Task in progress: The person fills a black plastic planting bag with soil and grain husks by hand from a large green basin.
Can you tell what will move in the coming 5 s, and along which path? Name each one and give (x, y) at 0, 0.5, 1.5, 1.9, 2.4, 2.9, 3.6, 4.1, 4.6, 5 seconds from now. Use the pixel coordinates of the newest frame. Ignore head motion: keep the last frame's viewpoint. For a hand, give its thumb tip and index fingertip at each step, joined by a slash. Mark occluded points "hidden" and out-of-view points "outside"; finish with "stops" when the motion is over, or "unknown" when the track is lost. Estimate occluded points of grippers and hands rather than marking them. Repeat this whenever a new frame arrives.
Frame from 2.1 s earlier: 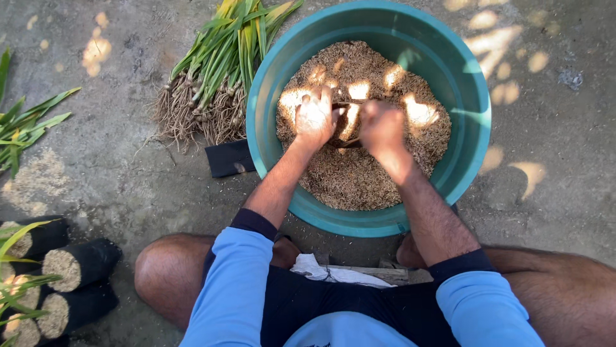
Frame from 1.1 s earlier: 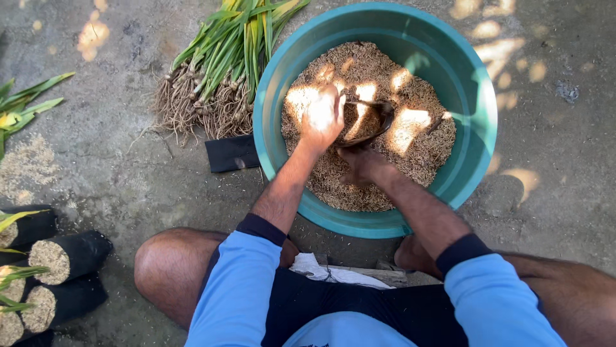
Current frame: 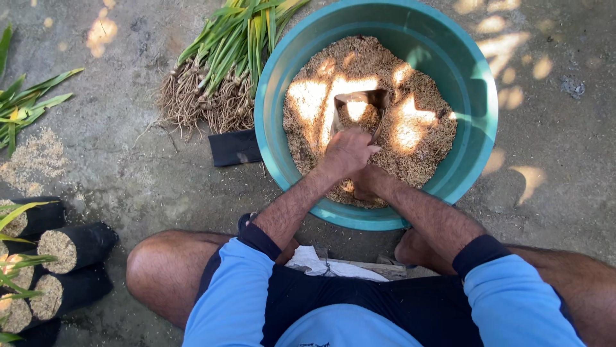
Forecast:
open black plastic planting bag: (359, 114) (356, 123) (355, 122) (361, 122) (354, 121) (355, 121) (355, 122) (354, 123) (355, 130) (359, 118)
left hand: (365, 147)/(365, 147) (337, 118)/(326, 115) (343, 106)/(337, 114) (342, 109)/(337, 117) (341, 108)/(340, 111) (344, 99)/(327, 97) (336, 124)/(323, 109) (338, 117)/(322, 115) (336, 120)/(327, 125) (343, 100)/(344, 103)
right hand: (357, 196)/(359, 186) (382, 158)/(391, 141) (360, 120)/(357, 118) (362, 139)/(365, 140) (374, 153)/(387, 155) (362, 192)/(363, 186) (361, 115)/(359, 108) (363, 136)/(362, 141) (344, 150)/(347, 152) (344, 136)/(347, 122)

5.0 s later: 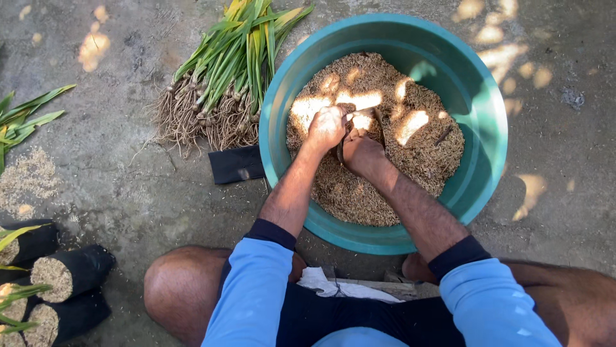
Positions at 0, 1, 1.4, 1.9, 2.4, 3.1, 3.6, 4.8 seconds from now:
left hand: (344, 117)/(345, 119) (351, 109)/(344, 110) (366, 153)/(362, 158) (365, 146)/(362, 149) (373, 148)/(372, 150) (349, 158)/(347, 176) (349, 159)/(345, 168) (354, 123)/(349, 132)
right hand: (346, 154)/(349, 140) (362, 150)/(367, 142) (386, 137)/(384, 138) (390, 138)/(398, 138) (385, 147)/(389, 139) (356, 149)/(355, 154) (360, 158)/(361, 164) (343, 145)/(341, 144)

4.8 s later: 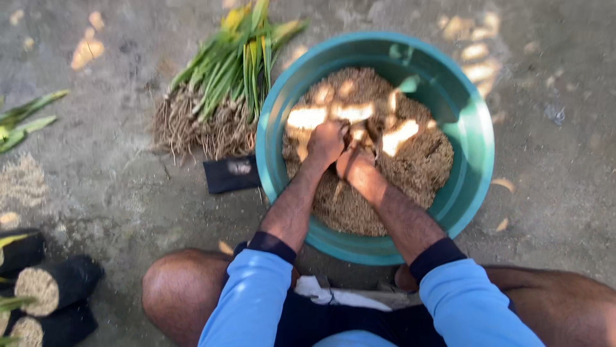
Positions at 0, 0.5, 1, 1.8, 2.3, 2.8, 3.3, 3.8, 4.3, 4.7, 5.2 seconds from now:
left hand: (344, 129)/(340, 137) (354, 128)/(351, 135) (350, 157)/(352, 154) (336, 129)/(332, 130) (349, 136)/(350, 135) (340, 154)/(347, 157) (338, 159)/(330, 169) (338, 158)/(330, 168) (331, 152)/(329, 160) (345, 142)/(345, 149) (356, 165)/(352, 167)
right hand: (334, 150)/(332, 149) (368, 134)/(372, 130) (372, 133)/(367, 132) (343, 156)/(342, 149) (369, 142)/(379, 138) (374, 147)/(373, 142) (346, 164)/(341, 165) (342, 166)/(342, 169) (335, 143)/(328, 148) (369, 139)/(378, 139) (382, 154)/(379, 148)

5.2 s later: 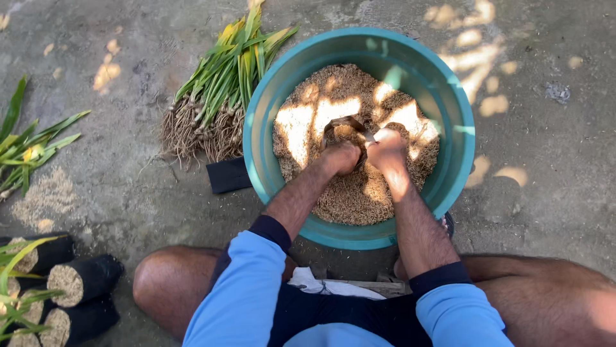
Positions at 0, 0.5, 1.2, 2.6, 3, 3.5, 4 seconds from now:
open black plastic planting bag: (346, 142) (343, 142) (334, 142) (334, 143) (332, 137) (335, 140) (339, 138)
left hand: (351, 157)/(347, 160) (335, 126)/(317, 127) (327, 128)/(310, 139) (329, 165)/(330, 177) (342, 140)/(344, 146) (342, 140)/(344, 140) (320, 140)/(316, 147)
right hand: (373, 144)/(371, 138) (342, 147)/(338, 134) (335, 155)/(343, 154) (337, 162)/(340, 166) (353, 139)/(359, 138) (358, 136)/(358, 135) (317, 156)/(327, 159)

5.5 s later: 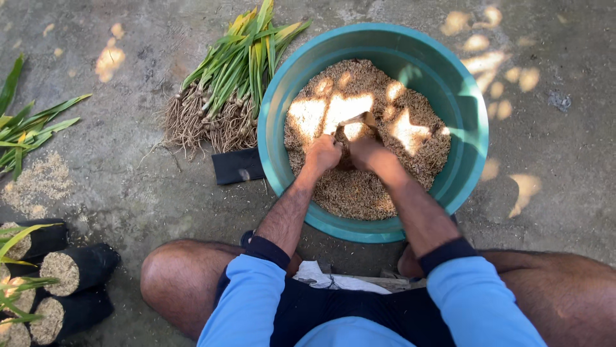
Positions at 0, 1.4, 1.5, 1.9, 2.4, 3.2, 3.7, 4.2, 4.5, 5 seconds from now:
left hand: (343, 145)/(334, 147) (336, 132)/(333, 135) (334, 134)/(331, 134) (330, 121)/(331, 129) (333, 120)/(327, 114) (340, 127)/(337, 135) (340, 128)/(339, 133) (340, 127)/(336, 127) (345, 131)/(335, 138) (355, 128)/(355, 137)
right hand: (360, 157)/(359, 162) (357, 148)/(353, 151) (350, 159)/(351, 154) (384, 164)/(388, 167) (371, 205)/(367, 199) (371, 129)/(368, 117) (353, 150)/(355, 144) (369, 150)/(366, 147) (367, 148)/(357, 145) (380, 133)/(388, 127)

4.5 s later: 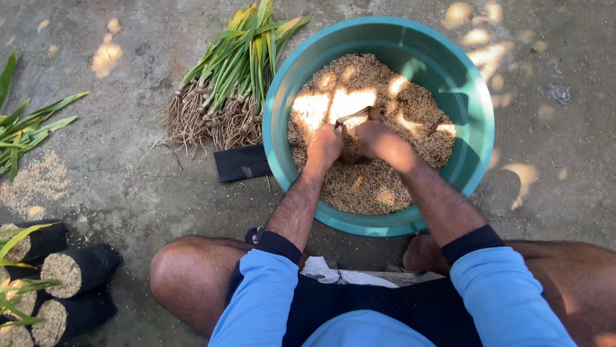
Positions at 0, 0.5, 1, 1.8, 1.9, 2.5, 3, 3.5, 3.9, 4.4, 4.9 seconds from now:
left hand: (343, 128)/(333, 136) (354, 125)/(353, 133) (363, 143)/(361, 144) (351, 145)/(340, 162) (353, 147)/(344, 168) (349, 150)/(346, 169) (342, 144)/(336, 152) (343, 136)/(337, 143) (338, 126)/(337, 134) (333, 134)/(331, 125) (358, 142)/(359, 142)
right hand: (365, 145)/(355, 142) (379, 129)/(387, 123) (387, 127)/(385, 125) (373, 157)/(373, 158) (371, 155)/(368, 155) (370, 155)/(373, 156) (356, 147)/(360, 149) (371, 153)/(369, 151) (384, 131)/(376, 126) (354, 146)/(355, 140) (380, 129)/(382, 124)

